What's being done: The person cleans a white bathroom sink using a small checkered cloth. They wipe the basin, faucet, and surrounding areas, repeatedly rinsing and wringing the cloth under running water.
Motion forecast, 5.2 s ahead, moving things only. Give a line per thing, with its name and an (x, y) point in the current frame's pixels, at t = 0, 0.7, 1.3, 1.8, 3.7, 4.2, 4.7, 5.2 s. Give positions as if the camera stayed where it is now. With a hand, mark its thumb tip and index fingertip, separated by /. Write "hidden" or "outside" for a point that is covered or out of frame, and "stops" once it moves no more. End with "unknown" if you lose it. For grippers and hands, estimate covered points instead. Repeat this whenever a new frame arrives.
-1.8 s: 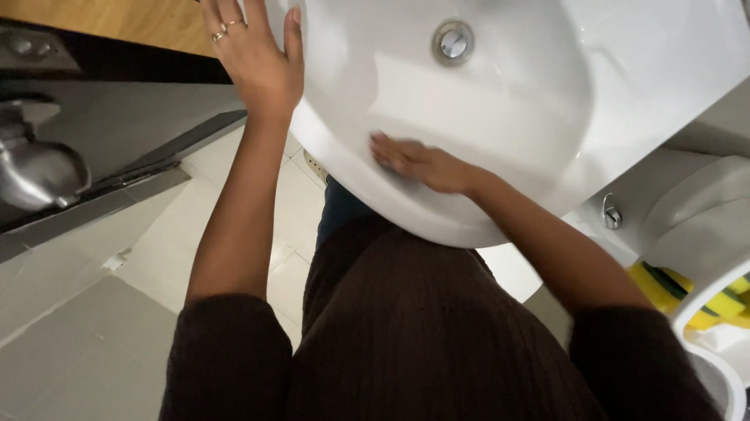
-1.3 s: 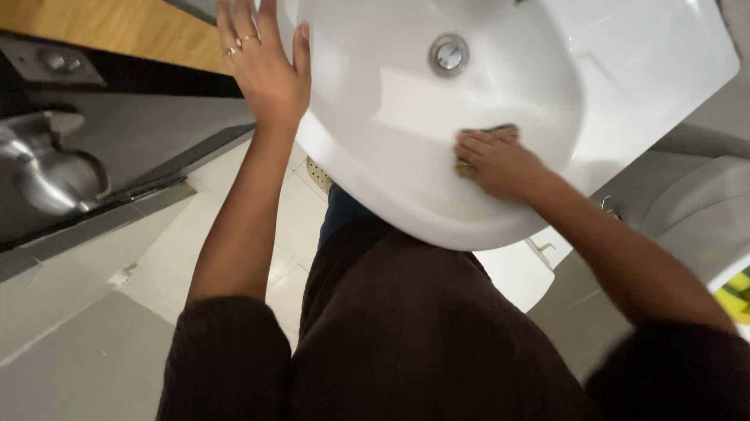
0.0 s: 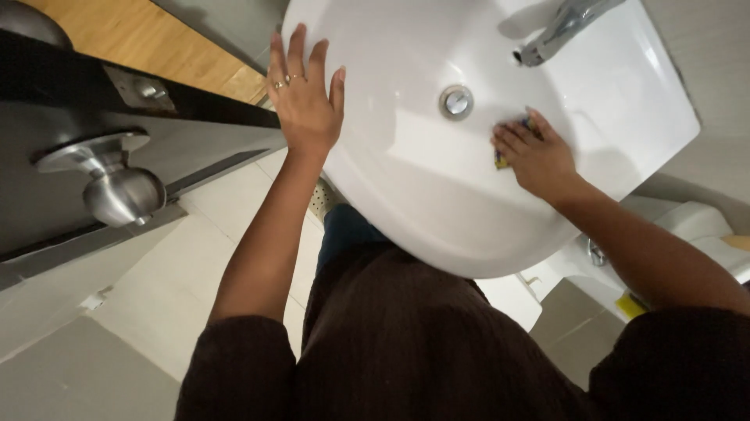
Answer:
small checkered cloth: (513, 140) (487, 89) (483, 128) (421, 220) hidden (283, 81) (460, 265) (576, 204)
left hand: (340, 66)/(324, 41) (335, 71)/(318, 49) (335, 67)/(322, 51) (334, 65)/(319, 48) (283, 55)/(253, 38) (256, 86)/(249, 59) (283, 169)/(288, 148) (370, 112)/(370, 89)
right hand: (512, 157)/(492, 136) (473, 105)/(466, 80) (474, 148)/(466, 125) (422, 218)/(400, 203) unknown

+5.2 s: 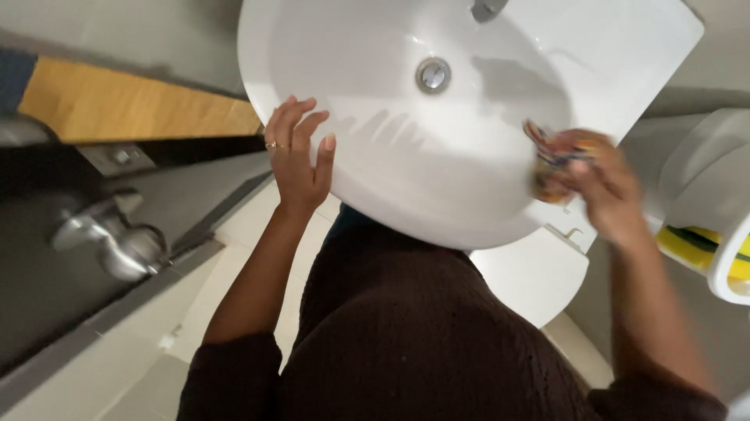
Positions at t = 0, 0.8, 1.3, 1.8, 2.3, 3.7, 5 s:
small checkered cloth: (560, 164) (394, 71) (411, 88) (375, 100) (374, 106) (398, 34) (391, 19)
left hand: (330, 139)/(325, 116) (383, 32)/(380, 57) (411, 53)/(395, 68) (354, 108)/(361, 103) (365, 102)/(366, 87) (278, 74)/(280, 66) (256, 64)/(201, 35)
right hand: (570, 164)/(560, 152) (412, 52)/(400, 62) (428, 56)/(421, 78) (370, 105)/(371, 91) (366, 124)/(377, 82) (397, 31)/(390, 20) (392, 26)/(397, 7)

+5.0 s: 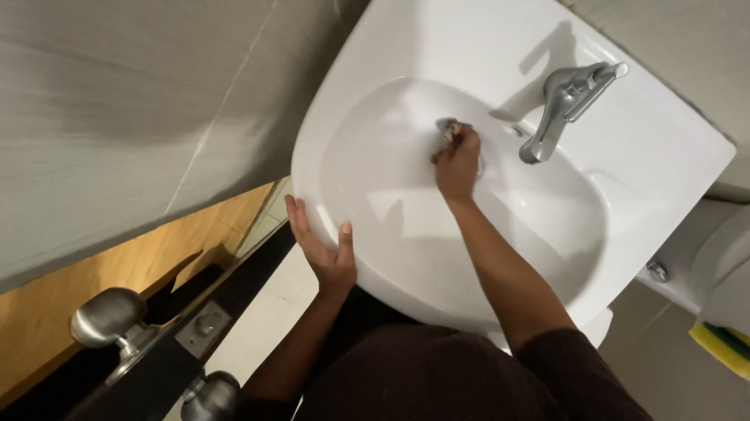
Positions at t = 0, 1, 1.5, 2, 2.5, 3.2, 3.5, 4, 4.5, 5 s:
small checkered cloth: (449, 138) (511, 297) (520, 272) (595, 257) (634, 123) (529, 281) (465, 309) (492, 193) (526, 191) (514, 188)
chrome faucet lever: (592, 94) (592, 94) (592, 94) (592, 94) (592, 94) (592, 94) (592, 94) (582, 131) (582, 124) (595, 104)
left hand: (347, 221)/(297, 199) (501, 305)/(486, 256) (523, 267)/(501, 259) (607, 244)/(569, 230) (446, 301)/(435, 286) (452, 306)/(437, 278) (474, 328)/(458, 304) (479, 177)/(493, 169) (544, 176)/(519, 157) (541, 173)/(517, 156)
right hand: (450, 144)/(455, 128) (517, 299)/(511, 304) (545, 256)/(515, 269) (629, 222)/(618, 244) (613, 141)/(615, 123) (531, 273)/(527, 276) (506, 292)/(497, 279) (592, 151)/(594, 130) (599, 146)/(600, 143) (586, 167)/(594, 160)

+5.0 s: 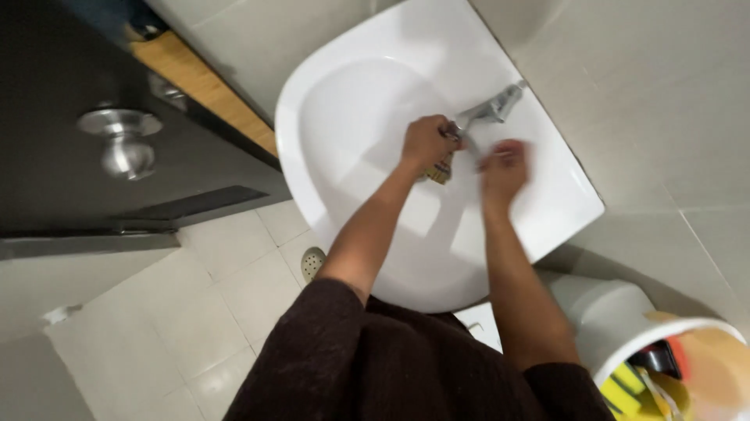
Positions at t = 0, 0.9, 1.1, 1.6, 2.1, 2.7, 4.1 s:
small checkered cloth: (443, 159) (445, 148) (439, 146) (425, 141) (456, 121) (439, 169) (426, 179)
chrome faucet lever: (509, 104) (509, 104) (509, 104) (509, 104) (515, 80) stops
left hand: (466, 148)/(454, 134) (441, 104)/(438, 125) (464, 133)/(455, 133) (443, 114)/(432, 131) (464, 132)/(456, 127) (446, 159)/(439, 148) (415, 197)/(414, 177)
right hand: (500, 156)/(505, 145) (463, 136)/(466, 129) (452, 132)/(453, 127) (488, 130)/(496, 129) (513, 81)/(521, 60) (487, 143)/(444, 125) (463, 162)/(434, 160)

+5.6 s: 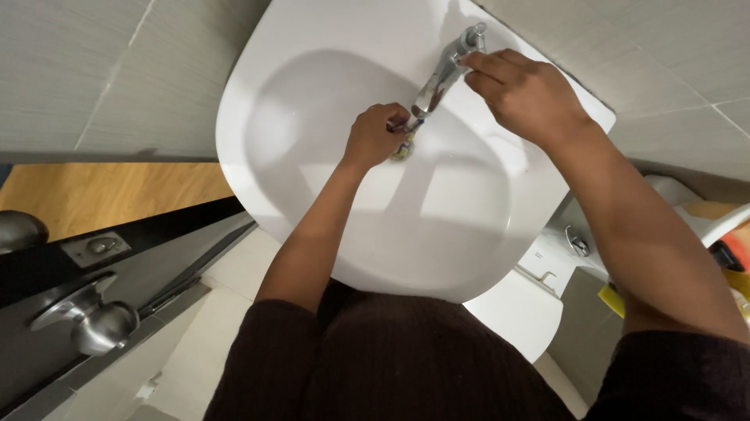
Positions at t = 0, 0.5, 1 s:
small checkered cloth: (403, 133) (403, 125) (439, 192)
chrome faucet lever: (468, 51) (463, 67) (452, 36)
left hand: (398, 135)/(407, 127) (397, 136)/(411, 127) (422, 183)/(448, 179)
right hand: (487, 75)/(473, 76) (470, 80)/(467, 78) (427, 209)/(430, 176)

